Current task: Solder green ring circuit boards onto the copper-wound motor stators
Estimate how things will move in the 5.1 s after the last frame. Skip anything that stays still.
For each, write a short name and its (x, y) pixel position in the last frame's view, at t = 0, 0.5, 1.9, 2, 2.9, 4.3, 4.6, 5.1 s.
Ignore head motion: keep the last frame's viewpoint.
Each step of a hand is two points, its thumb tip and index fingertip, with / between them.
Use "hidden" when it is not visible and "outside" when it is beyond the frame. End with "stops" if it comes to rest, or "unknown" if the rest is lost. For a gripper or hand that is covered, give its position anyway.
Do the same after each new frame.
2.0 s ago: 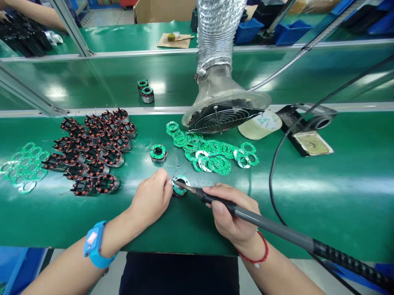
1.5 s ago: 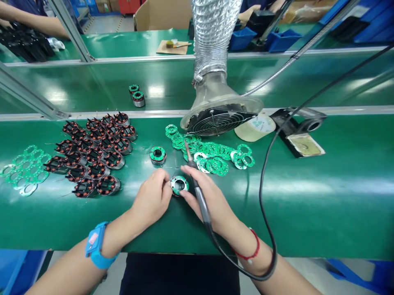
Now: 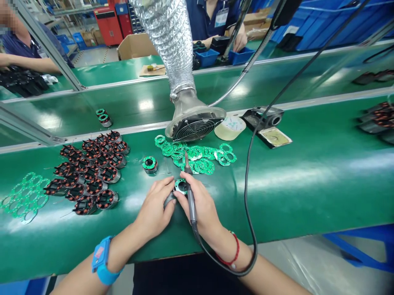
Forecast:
soldering iron: (191, 199) (212, 200) (229, 167) (230, 165) (255, 181) (198, 186) (199, 194) (215, 212)
stator with green ring board: (181, 188) (157, 182) (146, 153) stops
pair of stators with green ring boards: (104, 118) (104, 118) (88, 111) (101, 108) (139, 137) stops
copper-wound motor stator: (106, 199) (106, 199) (106, 199) (106, 199) (106, 199) (172, 192) (163, 195) (166, 197)
green ring circuit board: hidden hidden hidden hidden hidden (190, 183) (189, 189) (182, 187)
left hand: (172, 199)/(178, 183) (162, 190)/(161, 175) (97, 111)/(91, 112) (110, 107)/(104, 107) (116, 167)/(114, 168) (176, 203)/(176, 184) (165, 204)/(168, 186) (169, 204)/(173, 186)
right hand: (176, 192)/(179, 174) (197, 192)/(202, 174) unknown

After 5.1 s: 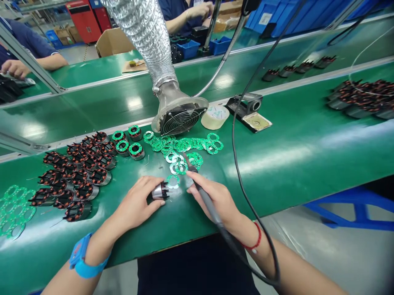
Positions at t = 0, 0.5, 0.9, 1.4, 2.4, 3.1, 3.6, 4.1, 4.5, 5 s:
soldering iron: (206, 199) (222, 199) (222, 199) (211, 202) (195, 198) (190, 201) (200, 205) (203, 207) (189, 207) (182, 203)
copper-wound motor stator: (159, 192) (160, 189) (160, 190) (160, 191) (168, 196) (171, 193) (177, 199) (178, 199) (174, 196) (170, 195)
green ring circuit board: (174, 180) (174, 180) (174, 180) (174, 180) (186, 194) (177, 190) (179, 195) (178, 197) (175, 196) (171, 193)
left hand: (162, 199)/(165, 180) (163, 196)/(165, 179) (162, 196)/(166, 179) (163, 197)/(166, 180) (170, 213)/(171, 188) (171, 197)/(175, 183) (183, 203)/(184, 188) (182, 203)/(185, 189) (171, 204)/(172, 178) (165, 192)/(166, 195)
right hand: (193, 188)/(185, 175) (204, 194)/(200, 192) (204, 195)/(200, 191) (197, 193)/(189, 181) (182, 199)/(179, 177) (175, 195)/(174, 177) (189, 199)/(186, 182) (189, 200)/(188, 186) (182, 203)/(173, 186) (168, 204)/(165, 184)

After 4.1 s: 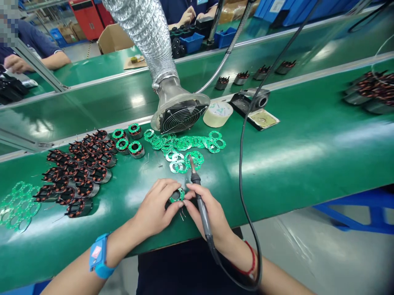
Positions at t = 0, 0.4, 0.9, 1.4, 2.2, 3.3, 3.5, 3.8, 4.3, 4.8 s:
soldering iron: (201, 206) (187, 207) (179, 203) (190, 204) (186, 199) (182, 209) (193, 202) (209, 210) (185, 203) (187, 197)
copper-wound motor stator: (176, 198) (172, 195) (168, 194) (165, 191) (166, 191) (163, 191) (164, 191) (166, 191) (165, 190) (169, 186)
green ring circuit board: (177, 196) (173, 195) (169, 192) (166, 189) (167, 189) (164, 189) (165, 190) (167, 189) (166, 189) (171, 184)
left hand: (180, 202)/(184, 188) (170, 203)/(171, 177) (164, 191)/(164, 194) (157, 188)/(157, 192) (156, 188)/(156, 191) (156, 188)/(157, 193) (154, 188)/(155, 192) (153, 187)/(155, 191) (154, 187)/(154, 191) (161, 193)/(160, 196)
right hand: (187, 200)/(186, 186) (180, 202)/(170, 186) (166, 203)/(162, 184) (178, 198)/(171, 185) (176, 194)/(167, 178) (173, 198)/(161, 188) (180, 196)/(174, 181) (191, 205)/(183, 197) (176, 196)/(164, 182) (173, 193)/(171, 172)

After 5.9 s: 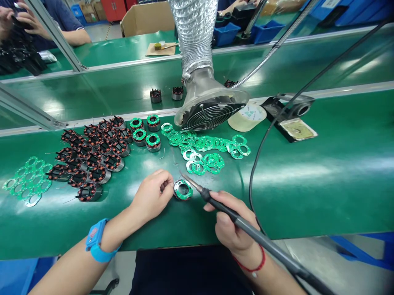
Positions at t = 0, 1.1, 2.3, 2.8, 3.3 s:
soldering iron: (237, 220) (221, 205) (207, 199) (213, 200) (219, 202)
copper-wound motor stator: (182, 190) (182, 190) (187, 184) stops
green ring circuit board: (183, 189) (183, 189) (188, 182) (189, 183) (189, 185)
left hand: (169, 184)/(171, 190) (169, 184)/(172, 188) (182, 197)/(183, 173) unknown
right hand: (215, 211)/(208, 194) (201, 192)/(203, 173) (192, 188)/(195, 172) unknown

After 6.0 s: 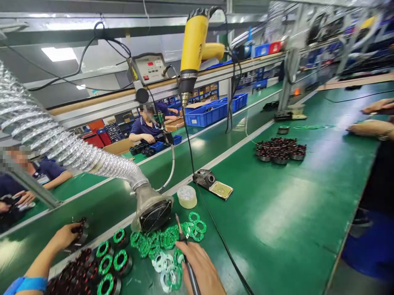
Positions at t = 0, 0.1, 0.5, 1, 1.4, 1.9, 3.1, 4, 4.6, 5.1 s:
soldering iron: (190, 270) (190, 275) (192, 281) (195, 283) outside (181, 289) outside outside outside outside
bunch of copper-wound stators: hidden (68, 239) (18, 281) outside outside stops
green ring circuit board: hidden hidden hidden hidden hidden (169, 281) (168, 292) (168, 292) (168, 292) outside
right hand: (192, 260)/(178, 242) (191, 263)/(178, 246) (182, 276)/(176, 255) (184, 273)/(178, 253) (180, 286)/(173, 264) (180, 290)/(167, 270) outside outside outside/(181, 283) outside/(169, 285)

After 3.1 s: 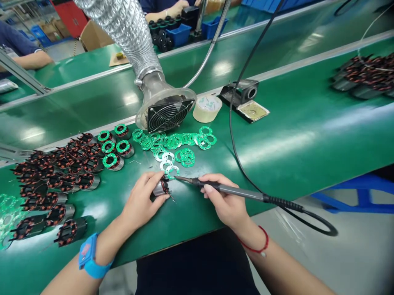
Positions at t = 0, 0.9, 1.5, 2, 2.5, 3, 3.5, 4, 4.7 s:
soldering iron: (227, 188) (228, 193) (198, 190) (203, 196) (178, 201) (194, 199) (177, 198) (188, 203) (198, 199)
copper-wound motor stator: (160, 187) (161, 188) (158, 186) (164, 199) (166, 197) (167, 196) (165, 187) (172, 188) (171, 190)
green ring circuit board: (172, 172) (172, 172) (172, 172) (174, 200) (178, 197) (181, 194) (169, 186) (172, 185) (171, 189)
left hand: (166, 193)/(166, 173) (166, 191)/(168, 172) (165, 190)/(162, 172) (171, 209)/(173, 187) (163, 201)/(171, 187) (159, 203)/(168, 186) (164, 191)/(169, 182) (173, 191)/(172, 177) (170, 195)/(175, 180)
right hand: (205, 184)/(199, 181) (205, 186)/(200, 180) (187, 183)/(182, 169) (180, 186)/(175, 169) (172, 206)/(162, 183) (178, 201)/(174, 176) (171, 190)/(164, 175) (184, 192)/(175, 177) (191, 191)/(185, 176)

